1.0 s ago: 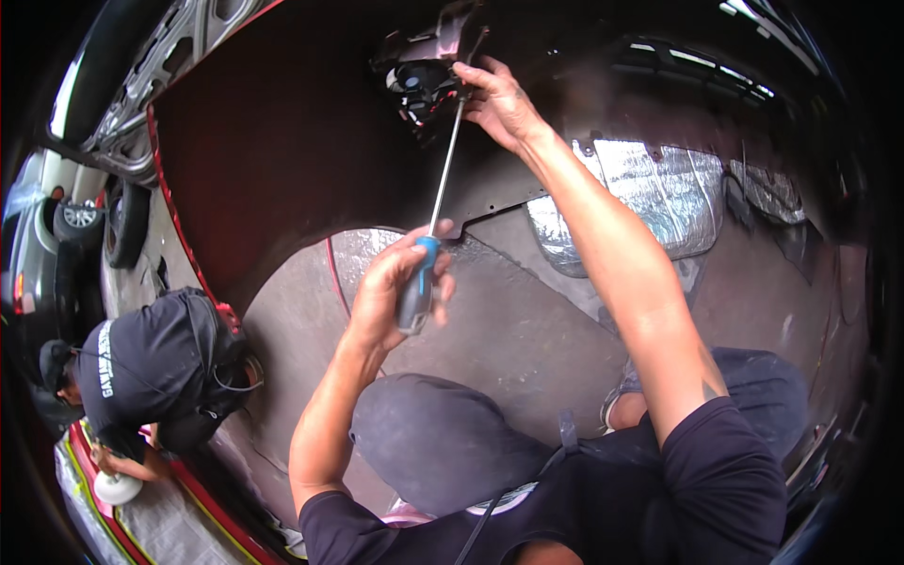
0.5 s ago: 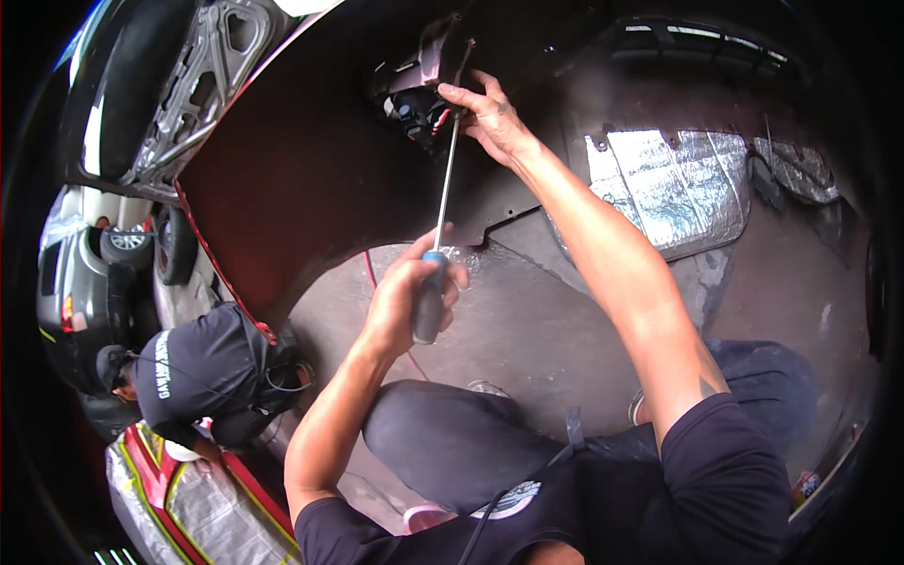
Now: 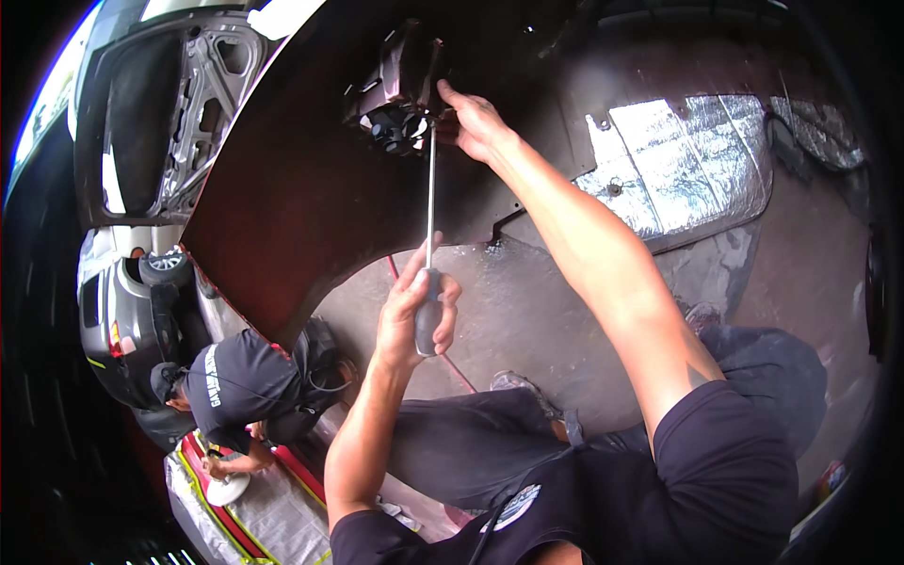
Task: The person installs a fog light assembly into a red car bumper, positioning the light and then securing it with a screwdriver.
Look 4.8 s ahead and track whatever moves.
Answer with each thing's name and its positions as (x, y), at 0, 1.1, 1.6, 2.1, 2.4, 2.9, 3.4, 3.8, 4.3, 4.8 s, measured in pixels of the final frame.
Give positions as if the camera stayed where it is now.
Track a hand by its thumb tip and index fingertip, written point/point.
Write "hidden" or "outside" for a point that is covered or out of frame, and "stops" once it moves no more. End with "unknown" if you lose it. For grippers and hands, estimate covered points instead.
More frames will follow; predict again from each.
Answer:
long screwdriver with blue and gray handle: (429, 267) (430, 268) (445, 268) (448, 267) (450, 260) (437, 266) (445, 263) (457, 263) stops
left hand: (422, 271)/(435, 236) (425, 280)/(431, 250) (452, 280)/(448, 248) (452, 277)/(437, 245) (442, 275)/(444, 245) (420, 270)/(449, 243) (437, 264)/(456, 240) (468, 264)/(450, 240) (446, 258)/(462, 233) (463, 258)/(462, 237)

